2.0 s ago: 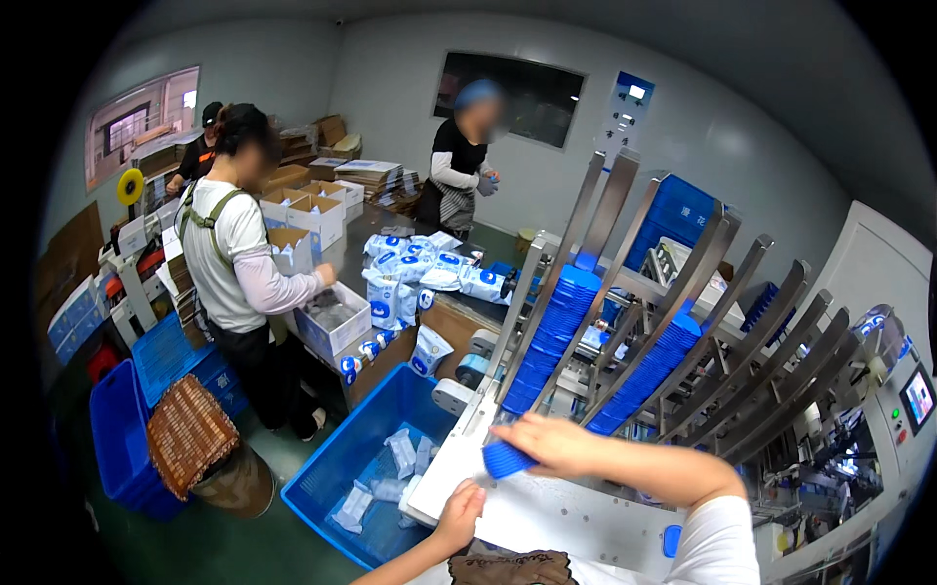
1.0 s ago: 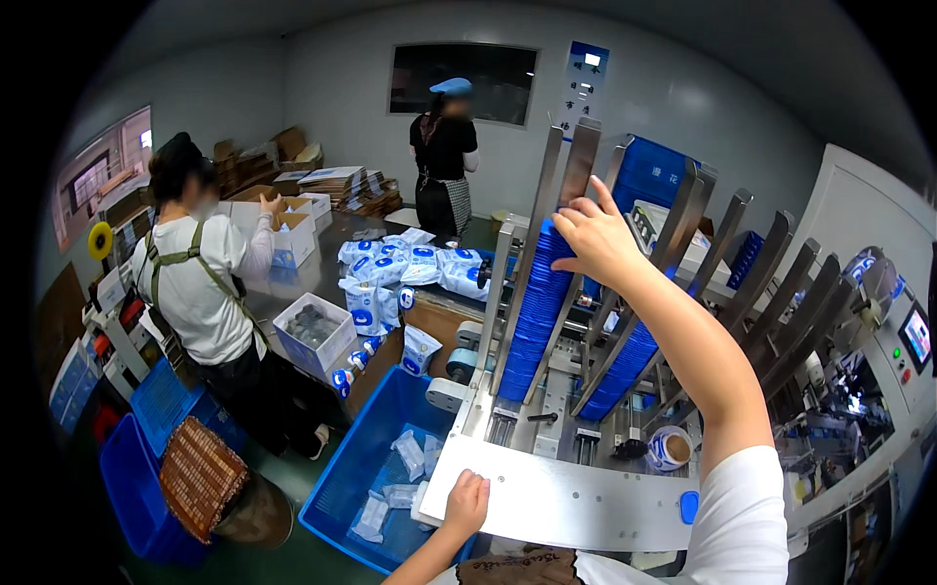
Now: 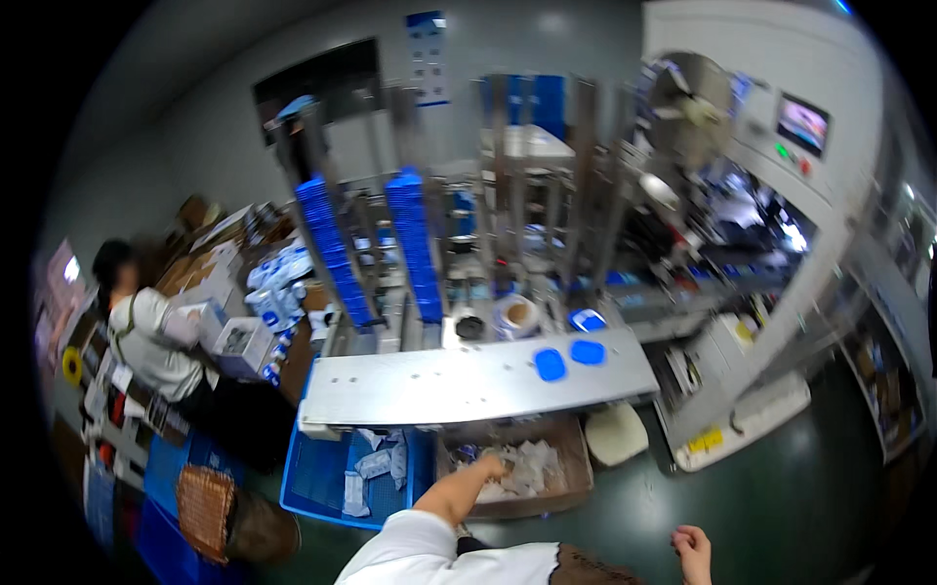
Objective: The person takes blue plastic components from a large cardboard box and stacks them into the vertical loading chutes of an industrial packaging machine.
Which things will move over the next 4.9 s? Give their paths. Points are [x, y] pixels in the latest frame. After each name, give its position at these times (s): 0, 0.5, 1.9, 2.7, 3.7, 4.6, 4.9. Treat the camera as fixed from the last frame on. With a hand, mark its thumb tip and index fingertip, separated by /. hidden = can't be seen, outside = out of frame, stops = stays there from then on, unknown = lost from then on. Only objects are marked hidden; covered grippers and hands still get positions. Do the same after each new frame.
left hand: [510, 477]/[499, 479] [567, 478]/[559, 475] unknown
right hand: [670, 540]/[673, 530] outside unknown

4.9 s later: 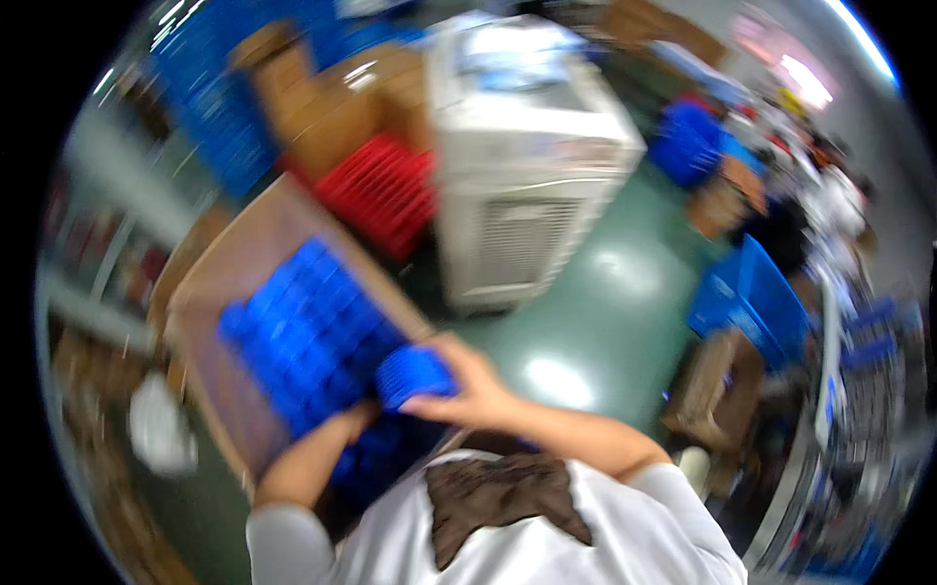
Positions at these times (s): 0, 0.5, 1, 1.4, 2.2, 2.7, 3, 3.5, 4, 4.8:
stack of blue plastic lids: [414, 379] [447, 370] [445, 366] [445, 365] [447, 362] [567, 322] [679, 301] [772, 301] [810, 310] [817, 365]
stack of blue plastic lids: hidden hidden hidden hidden hidden [324, 362] [486, 267] [736, 274] [796, 279] [824, 326]
stack of blue plastic lids: hidden hidden [379, 431] [418, 408] [416, 409] [322, 419] [475, 360] [715, 296] [779, 274] [815, 308]
stack of blue plastic lids: hidden hidden hidden hidden [410, 369] [374, 356] [560, 281] [752, 299] [801, 297] [829, 334]
left hand: [396, 406]/[392, 403] [410, 396]/[394, 397] [386, 391]/[384, 393] [416, 372]/[422, 383] [412, 376]/[427, 381] [292, 371]/[340, 354] [440, 271]/[523, 263] [728, 257]/[745, 287] [797, 263]/[796, 295] [831, 323]/[816, 329]
right hand: [409, 409]/[414, 349] [434, 399]/[442, 344] [433, 394]/[440, 340] [433, 390]/[443, 337] [437, 385]/[447, 332] [590, 316]/[555, 303] [704, 306]/[679, 275] [778, 305]/[782, 285] [808, 307]/[813, 309] [818, 361]/[819, 373]

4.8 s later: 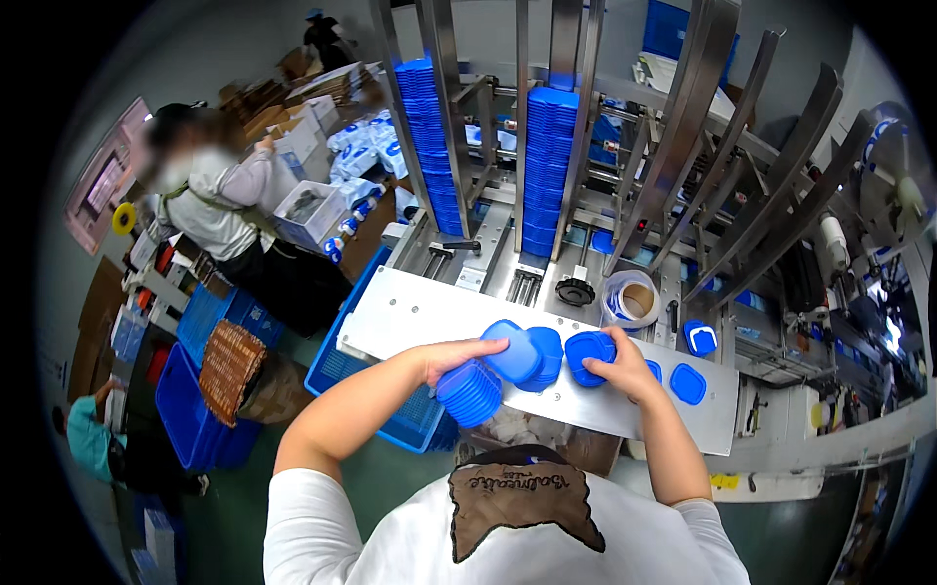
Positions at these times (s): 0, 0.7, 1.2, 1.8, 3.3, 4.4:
stack of blue plastic lids: [590, 357] [530, 362] stops
stack of blue plastic lids: [509, 351] [505, 293] [503, 100] [581, 90] hidden hidden
stack of blue plastic lids: [470, 392] [426, 367] [422, 344] [387, 353] [402, 251] [469, 57]
stack of blue plastic lids: [540, 360] [466, 332] stops
left hand: [507, 338]/[512, 366] [446, 328]/[469, 297] [417, 287]/[417, 295] [367, 320]/[375, 320] [346, 275]/[344, 274] [431, 410]/[432, 411]
right hand: [585, 363]/[599, 334] [492, 301]/[520, 277] [490, 113]/[532, 80] [585, 127]/[581, 69] [395, 259]/[367, 208] [451, 80]/[433, 38]

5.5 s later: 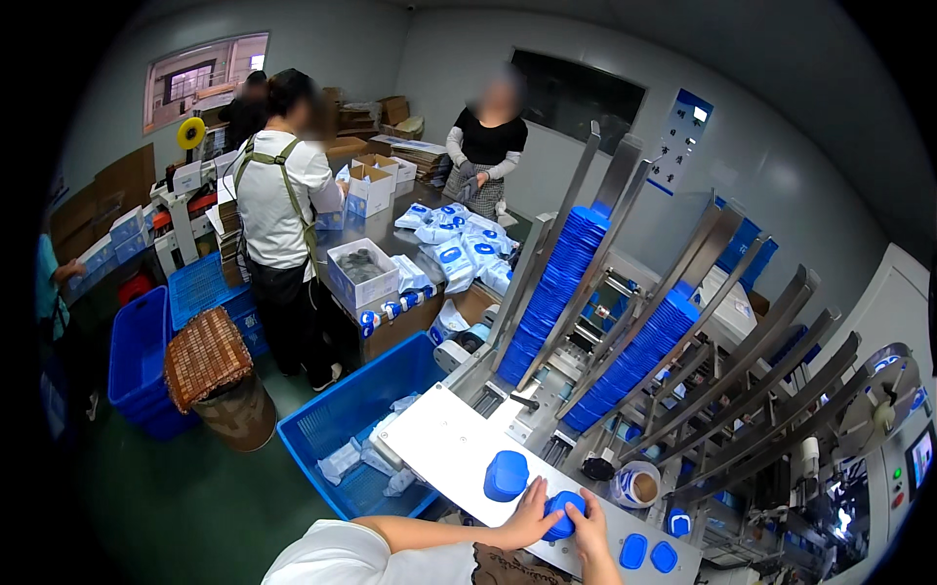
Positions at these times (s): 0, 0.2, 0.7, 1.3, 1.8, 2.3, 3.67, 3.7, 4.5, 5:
stack of blue plastic lids: [562, 515] [564, 516] [560, 509] [582, 511] [590, 480] [709, 271] [687, 293] [687, 293] hidden hidden
stack of blue plastic lids: [505, 475] [505, 475] [505, 475] [505, 475] [505, 475] [505, 475] [505, 475] [505, 475] [517, 480] [511, 494]
left hand: [560, 514]/[548, 480] [564, 512]/[558, 487] [571, 494]/[574, 491] [557, 527]/[565, 516] [554, 511]/[554, 503] [438, 507]/[433, 503] [436, 538]/[422, 541] [432, 533]/[417, 537] [515, 486]/[498, 458] [519, 483]/[520, 471]
right hand: [567, 505]/[581, 490] [571, 509]/[577, 496] [576, 534]/[598, 496] [577, 531]/[599, 506] [590, 488]/[601, 465] [695, 292]/[752, 248] [671, 313]/[673, 308] [668, 313]/[671, 307] [524, 477]/[536, 458] [520, 522]/[540, 484]

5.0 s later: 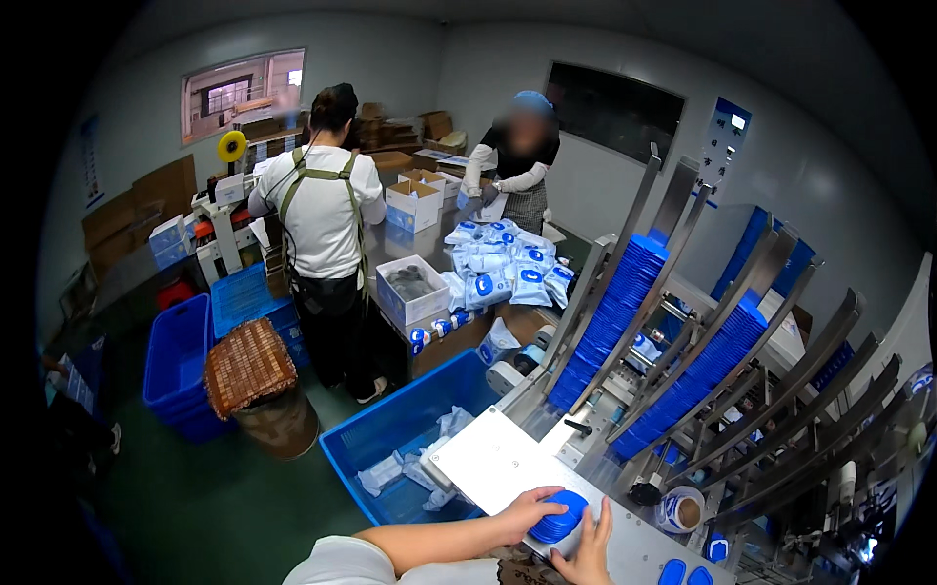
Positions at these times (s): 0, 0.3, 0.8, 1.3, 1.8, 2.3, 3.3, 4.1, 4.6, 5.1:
stack of blue plastic lids: [558, 516] [584, 520] [558, 500] [710, 131] [666, 234] [675, 235] hidden hidden hidden hidden
left hand: [567, 506]/[568, 493] [554, 492]/[559, 497] [539, 517]/[540, 509] [512, 495]/[516, 481] [503, 499]/[500, 497] [493, 506]/[496, 499] outside unknown
right hand: [565, 545]/[588, 507] [569, 531]/[598, 512] [550, 514]/[573, 474] [718, 168]/[720, 122] [668, 266]/[679, 234] [604, 336]/[609, 320] unknown

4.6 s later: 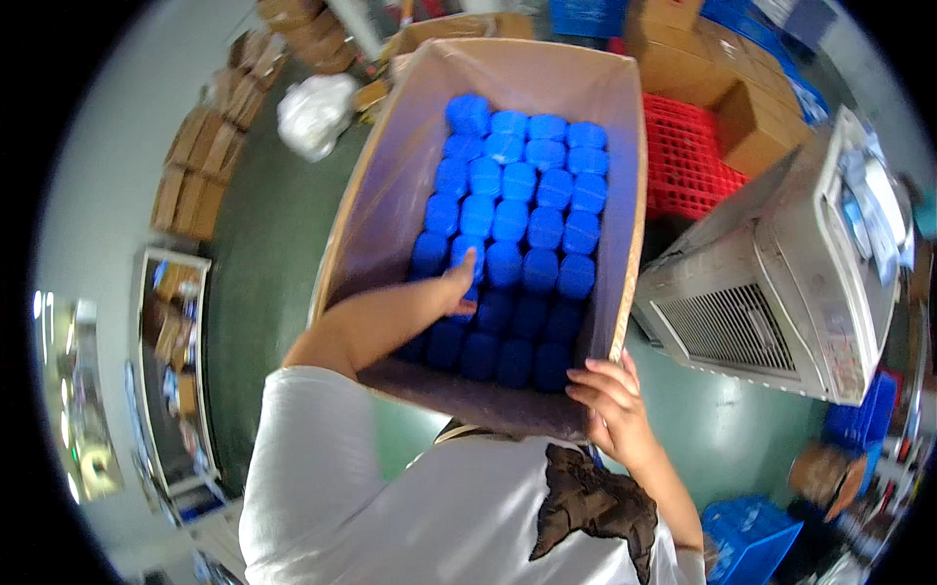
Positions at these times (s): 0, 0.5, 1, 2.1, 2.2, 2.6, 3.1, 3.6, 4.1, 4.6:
bunch of banded blue lid stacks: [467, 263] [465, 255] [511, 252] [581, 316] [582, 322] [692, 390] [673, 451] [655, 480] [691, 510] [733, 580]
bunch of banded blue lid stacks: hidden hidden hidden hidden hidden [547, 274] [553, 275] [620, 352] [702, 459] [762, 555]
left hand: [477, 245]/[466, 271] [459, 233]/[455, 255] [517, 229]/[513, 248] [578, 293]/[610, 318] [583, 303]/[614, 327] [565, 244]/[527, 249] [563, 257]/[569, 251] [578, 242]/[596, 260] [535, 212]/[558, 227] [748, 548]/[757, 540]
right hand: [589, 407]/[576, 391] [590, 411]/[586, 388] [592, 405]/[589, 384] [582, 368]/[531, 355] [583, 371]/[534, 364] [700, 440]/[726, 355] [674, 489]/[697, 435] [656, 504]/[670, 460] [691, 535]/[706, 494] outside/[741, 569]

